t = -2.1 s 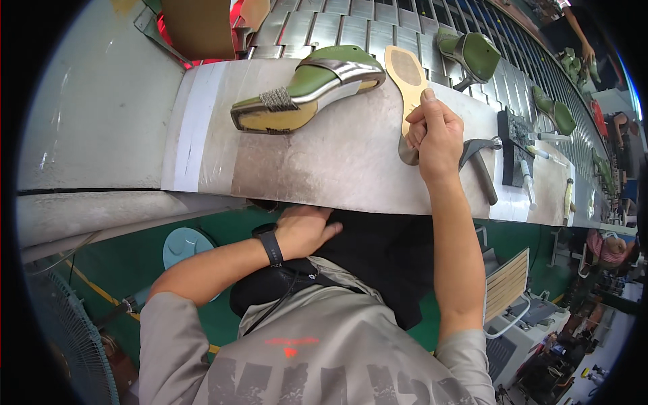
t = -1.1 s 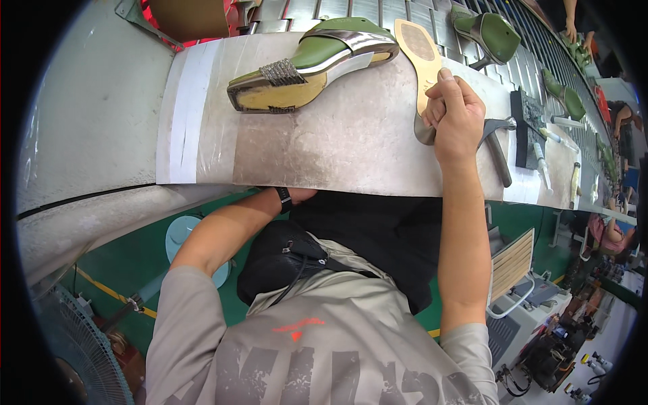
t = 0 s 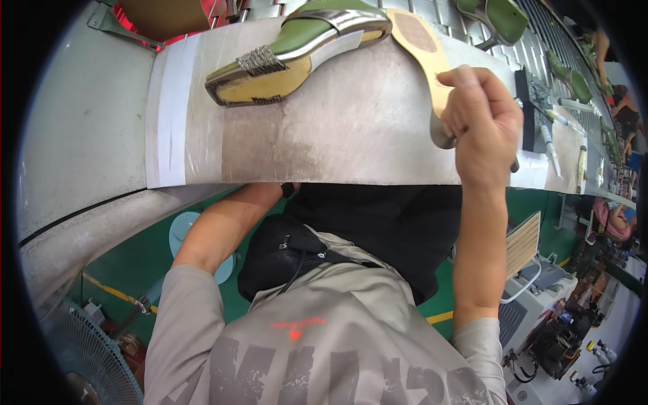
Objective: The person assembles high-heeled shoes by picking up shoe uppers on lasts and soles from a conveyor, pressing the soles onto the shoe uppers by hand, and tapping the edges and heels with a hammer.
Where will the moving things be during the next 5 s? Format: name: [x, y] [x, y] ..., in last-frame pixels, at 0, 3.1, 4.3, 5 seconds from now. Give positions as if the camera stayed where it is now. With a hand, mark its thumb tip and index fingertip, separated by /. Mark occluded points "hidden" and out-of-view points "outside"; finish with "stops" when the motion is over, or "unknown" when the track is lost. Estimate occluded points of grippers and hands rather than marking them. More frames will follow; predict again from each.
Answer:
green shoe last with metallic upper: [299, 51] [340, 38] [454, 97] [427, 108]
tan sole with silver heel: [429, 71] [429, 71] [474, 201] [473, 196]

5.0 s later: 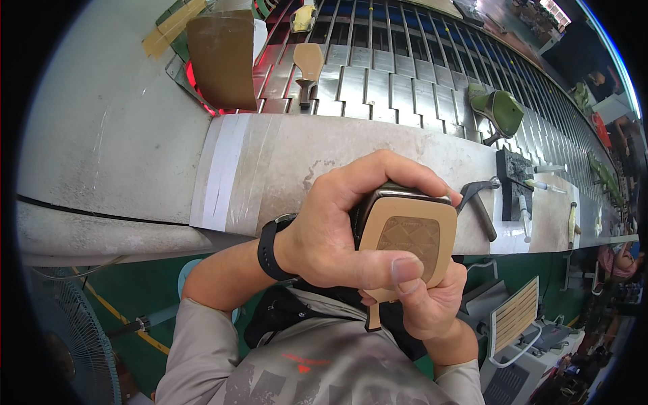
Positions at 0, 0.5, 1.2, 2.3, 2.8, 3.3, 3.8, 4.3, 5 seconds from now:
green shoe last with metallic upper: [390, 197] [390, 201] [377, 204] [367, 220] [362, 214] [437, 260] [394, 215] [375, 189] [370, 191]
tan sole with silver heel: [405, 248] [395, 258] [426, 224] [363, 279] [325, 243] [375, 283] [369, 212] [376, 232] [373, 229]
left hand: [410, 282]/[432, 189] [403, 223]/[423, 194] [406, 143]/[428, 133] [381, 242]/[350, 214] [358, 232]/[339, 180] [420, 198]/[433, 205] [346, 103]/[384, 146] [359, 134]/[401, 184] [352, 140]/[400, 181]
right hand: [398, 274]/[374, 270] [389, 279]/[370, 275] [433, 231]/[402, 233] [339, 298]/[348, 296] [335, 281]/[346, 285] [417, 262]/[445, 171] [419, 263]/[426, 244] [400, 247]/[400, 219] [390, 234]/[395, 214]

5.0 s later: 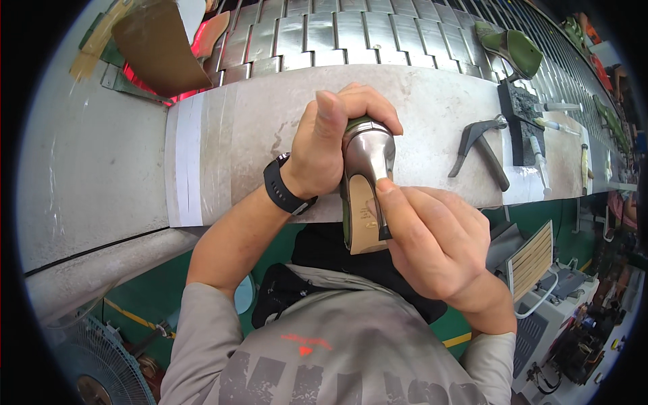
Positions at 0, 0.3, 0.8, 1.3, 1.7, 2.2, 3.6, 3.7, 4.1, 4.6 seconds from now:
green shoe last with metallic upper: [354, 152] [365, 182] [379, 182] [383, 183] [386, 184] [381, 175] [355, 158] [355, 158] [365, 155] [382, 148]
tan sole with silver heel: [367, 197] [395, 177] [409, 175] [413, 176] [416, 176] [409, 168] [355, 203] [355, 202] [369, 191] [388, 187]
left hand: [313, 93]/[393, 132] [396, 51]/[418, 101] [412, 73]/[425, 97] [419, 70]/[427, 96] [411, 67]/[419, 84] [386, 146]/[374, 79] [341, 203]/[327, 135] [339, 198]/[326, 134] [347, 189]/[340, 128] [373, 186]/[373, 109]
right hand: [388, 204]/[392, 179] [420, 145]/[422, 119] [403, 137]/[409, 142] [400, 147]/[404, 131] [399, 156]/[399, 133] [382, 126]/[390, 123] [376, 177]/[388, 172] [376, 179]/[385, 176] [394, 177]/[392, 138] [484, 157]/[481, 128]

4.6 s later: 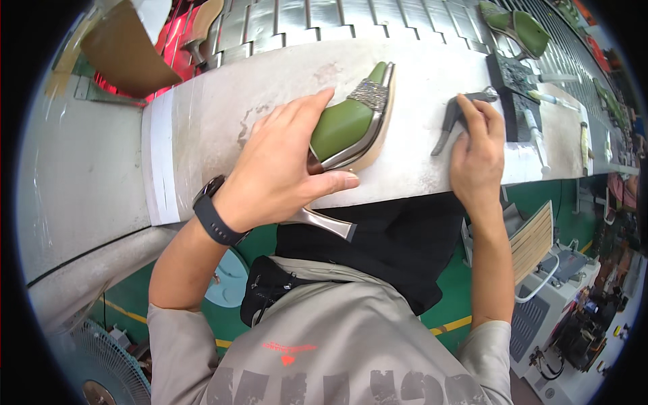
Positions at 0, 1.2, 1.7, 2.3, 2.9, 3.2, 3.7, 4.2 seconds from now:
green shoe last with metallic upper: [346, 127] [363, 134] [361, 131] [360, 128] [363, 125] [339, 126] [348, 130] [348, 129]
tan sole with silver heel: [356, 169] [349, 176] [351, 174] [340, 183] [341, 184] [336, 174] [349, 169] [342, 175]
cobbler's hammer: [461, 113] [459, 93] [459, 79] [442, 163] [390, 216] [399, 214] [363, 237] [388, 223]
left hand: [341, 169]/[332, 85] [349, 189]/[372, 70] [350, 183]/[371, 68] [358, 178]/[373, 67] [351, 168]/[373, 66] [343, 148]/[350, 89] [356, 138]/[356, 102] [363, 131]/[361, 99]
right hand: [471, 131]/[465, 99] [427, 87]/[419, 78] [423, 62]/[413, 63] [400, 150]/[406, 120] [362, 190]/[383, 165] [363, 193]/[382, 167] [327, 226]/[332, 192] [367, 189]/[377, 165]

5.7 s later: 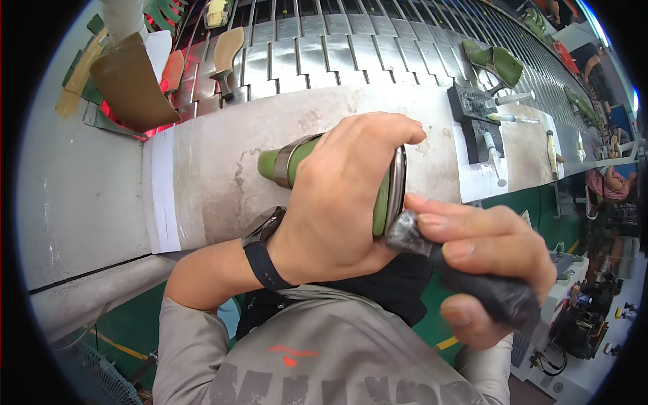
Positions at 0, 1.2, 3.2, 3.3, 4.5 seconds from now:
green shoe last with metallic upper: [339, 172] [292, 180] [303, 182] [303, 183] [339, 184]
tan sole with silver heel: [404, 187] [322, 161] [330, 174] [331, 175] [343, 136]
cobbler's hammer: [471, 278] [373, 308] [362, 126] [360, 123] [503, 205]
left hand: [414, 210]/[418, 130] [345, 230]/[324, 192] [315, 217]/[294, 117] [315, 219]/[295, 118] [335, 205]/[358, 157]
right hand: [430, 346]/[452, 252] [345, 306]/[358, 281] [367, 80]/[350, 99] [366, 79]/[349, 97] [558, 198]/[522, 174]

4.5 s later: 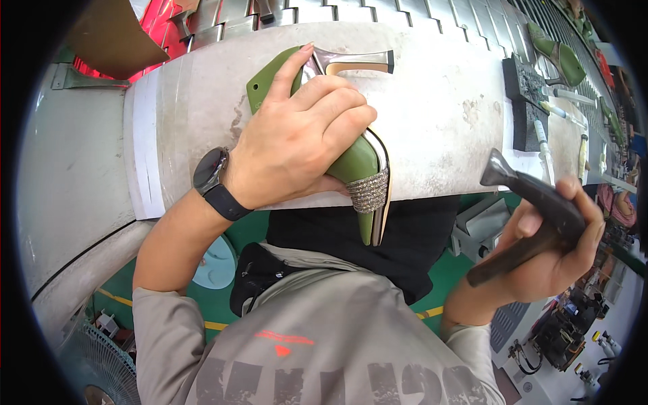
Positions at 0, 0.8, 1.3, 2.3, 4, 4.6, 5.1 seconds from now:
green shoe last with metallic upper: [344, 147] [351, 143] [344, 125] outside stops
tan sole with silver heel: [354, 86] [365, 82] [367, 93] [462, 27] stops
cobbler's hammer: [542, 218] [516, 175] [463, 135] [481, 119] stops
green shoe last with metallic upper: hidden hidden hidden outside [276, 91] [161, 127] [183, 38]
tan sole with silver heel: [265, 10] [265, 10] [265, 10] outside [415, 74] [390, 72] [426, 144]
left hand: [337, 170]/[373, 116] [349, 169]/[384, 116] [353, 154]/[371, 94] outside [231, 166]/[190, 129] [146, 133]/[125, 98] unknown
right hand: [600, 236]/[576, 195] [578, 181]/[542, 143] [469, 132]/[474, 104] [425, 17]/outside [388, 132]/[399, 108] [365, 125]/[384, 147] [437, 216]/[441, 199]

